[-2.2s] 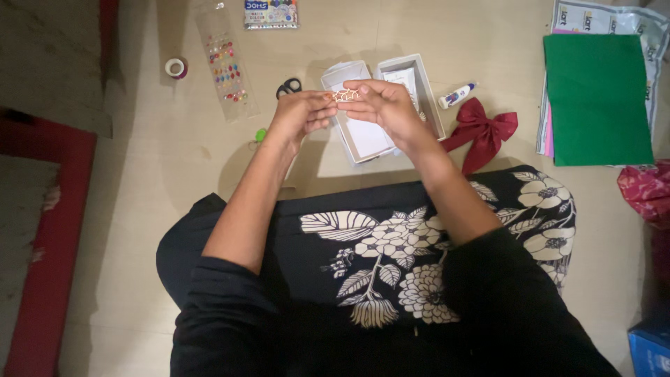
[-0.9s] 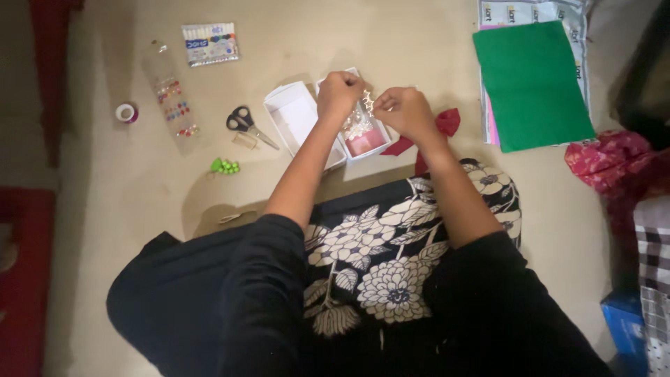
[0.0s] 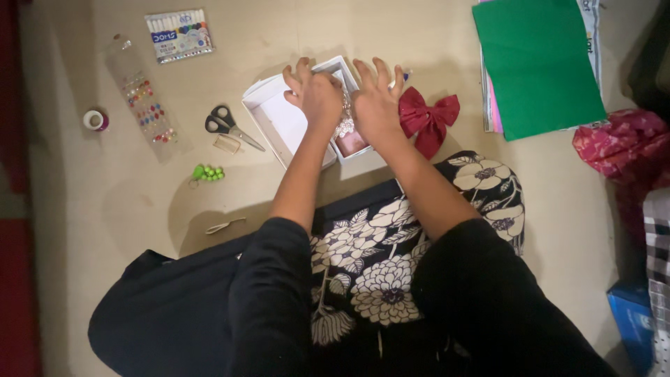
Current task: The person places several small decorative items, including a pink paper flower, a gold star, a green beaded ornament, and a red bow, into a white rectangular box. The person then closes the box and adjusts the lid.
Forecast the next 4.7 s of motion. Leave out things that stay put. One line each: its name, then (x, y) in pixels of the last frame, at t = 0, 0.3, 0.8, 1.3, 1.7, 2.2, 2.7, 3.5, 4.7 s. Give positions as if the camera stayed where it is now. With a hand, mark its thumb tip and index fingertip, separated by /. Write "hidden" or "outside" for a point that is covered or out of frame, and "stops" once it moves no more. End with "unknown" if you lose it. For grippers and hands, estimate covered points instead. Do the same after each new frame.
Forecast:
gold leaf-pattern hair clip: (347, 105) (345, 108) (326, 111) stops
gold rectangular hair clip: (227, 145) (227, 145) (227, 145) (227, 145) (227, 145) (227, 145) (225, 134) (255, 127) (335, 86)
left hand: (337, 88)/(337, 85) (336, 93)/(335, 83) (316, 103)/(315, 97) (192, 148)/(194, 147) (180, 121)/(184, 118) (196, 130)/(190, 125) (224, 146)/(225, 126) (249, 134)/(253, 129) (249, 136)/(244, 135)
right hand: (359, 109)/(360, 109) (356, 108)/(356, 107) (342, 107)/(335, 99) (256, 154)/(251, 151) (231, 158)/(234, 152) (236, 146)/(237, 142) (237, 143)/(238, 139) (268, 113)/(270, 115) (358, 77)/(363, 76)

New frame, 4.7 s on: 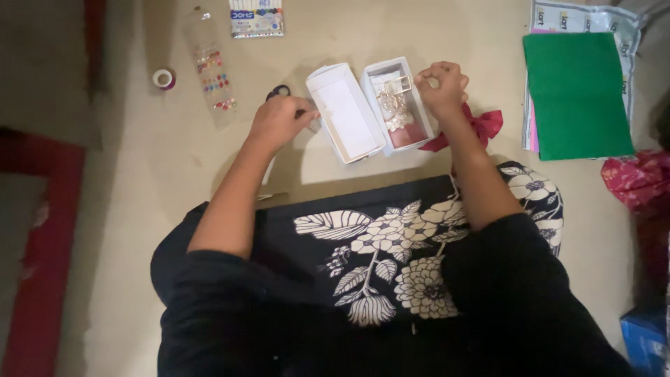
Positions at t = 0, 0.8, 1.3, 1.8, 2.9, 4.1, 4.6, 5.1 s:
green beaded keychain: (263, 146) (263, 146) (263, 146) (263, 146) (287, 116) (335, 136) (333, 130) (330, 117)
left hand: (317, 116)/(311, 116) (311, 123)/(307, 121) (258, 121)/(255, 116) (246, 140)/(239, 138) (288, 130)/(275, 119) (320, 117)/(314, 107) (311, 94)/(311, 95) (304, 90)/(306, 89)
right hand: (418, 82)/(422, 82) (394, 86)/(400, 86) (399, 85)/(402, 81) (355, 95)/(352, 91) (318, 140)/(314, 136) (324, 111)/(319, 87) (336, 120)/(319, 115) (327, 127)/(326, 104)

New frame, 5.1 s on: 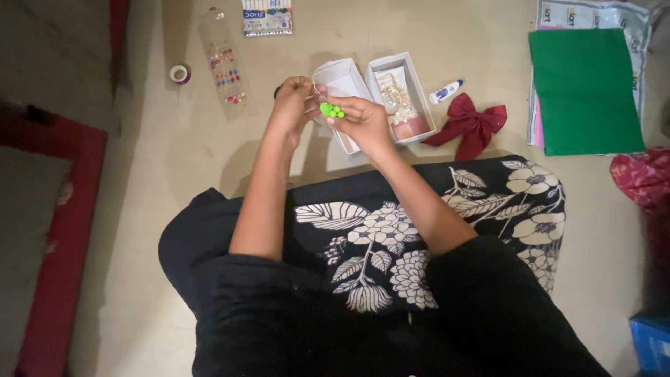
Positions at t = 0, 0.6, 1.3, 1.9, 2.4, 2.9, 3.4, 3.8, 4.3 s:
green beaded keychain: (332, 110) (292, 106) (296, 107) (325, 114) (327, 111) (325, 116) (356, 122) (350, 118) (368, 106)
left hand: (308, 83)/(310, 82) (271, 69)/(277, 68) (264, 64)/(272, 62) (312, 71)/(317, 70) (304, 76)/(307, 73) (326, 84)/(327, 83) (341, 97)/(343, 91) (324, 87)/(328, 84) (306, 78)/(311, 80)
right hand: (329, 120)/(328, 97) (329, 137)/(315, 127) (335, 121)/(328, 107) (339, 108)/(327, 105) (340, 107)/(330, 107) (345, 101)/(339, 95) (367, 85)/(344, 84) (352, 99)/(331, 85) (369, 88)/(355, 83)

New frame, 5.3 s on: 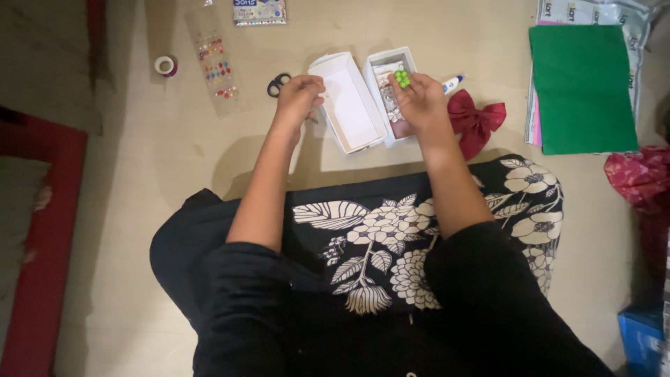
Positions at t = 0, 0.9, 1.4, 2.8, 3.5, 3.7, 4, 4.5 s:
green beaded keychain: (402, 79) (406, 58) (403, 85) stops
red fabric bow: (475, 119) (475, 119) (475, 119) (475, 119) (475, 119) (470, 128) (475, 116) (419, 87)
left hand: (321, 88)/(323, 82) (326, 88)/(327, 84) (325, 86)/(327, 81) (332, 101)/(330, 96) (329, 102)/(327, 97) (333, 102)/(332, 96) (341, 107)/(340, 100) (362, 91)/(356, 63)
right hand: (416, 74)/(405, 73) (410, 61)/(406, 52) (416, 83)/(409, 76) (418, 83)/(419, 85) (486, 87)/(492, 66) (485, 133)/(497, 104) (489, 112)/(494, 102) (427, 81)/(435, 69)

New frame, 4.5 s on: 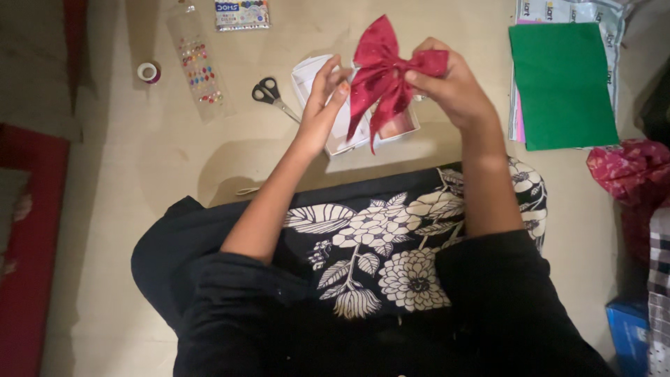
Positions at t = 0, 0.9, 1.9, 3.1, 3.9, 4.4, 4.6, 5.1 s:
red fabric bow: (389, 73) (352, 97) (362, 74) (361, 86) (427, 53) (387, 83) (385, 83) (382, 84)
left hand: (345, 88)/(339, 60) (353, 104)/(353, 91) (334, 93)/(341, 88) (326, 81)/(327, 81) (308, 68)/(308, 78) (307, 70)/(307, 79) stops
right hand: (407, 75)/(415, 64) (369, 91)/(378, 80) (383, 72)/(383, 59) (382, 70)/(371, 70) (453, 38)/(438, 42) (407, 61)/(402, 64) (404, 62)/(398, 65) (393, 75)/(406, 57)

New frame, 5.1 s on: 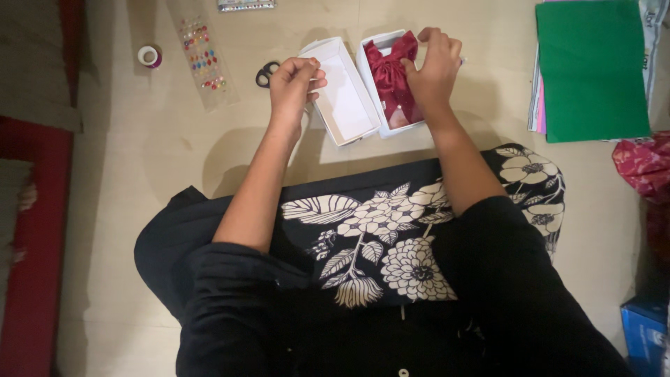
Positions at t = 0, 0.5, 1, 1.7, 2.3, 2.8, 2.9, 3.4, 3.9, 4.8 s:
white box lid: (340, 92) (340, 92) (340, 92) (332, 71) (298, 66) (244, 89) (227, 97) (280, 109) (307, 85) (409, 57)
left hand: (313, 61)/(316, 67) (319, 77)/(321, 78) (357, 127)/(349, 119) (338, 91)/(334, 92) (246, 66)/(268, 48) (130, 32)/(181, 30) (114, 41)/(167, 40) (208, 70)/(224, 102) (247, 56)/(260, 70) (390, 115)/(378, 105)
right hand: (404, 62)/(418, 43) (402, 63)/(402, 47) (406, 65)/(399, 50) (395, 53)/(390, 41) (321, 115)/(313, 63) (317, 123)/(308, 76) (300, 135)/(295, 103) (319, 125)/(331, 88) (334, 117)/(352, 56) (400, 96)/(450, 70)

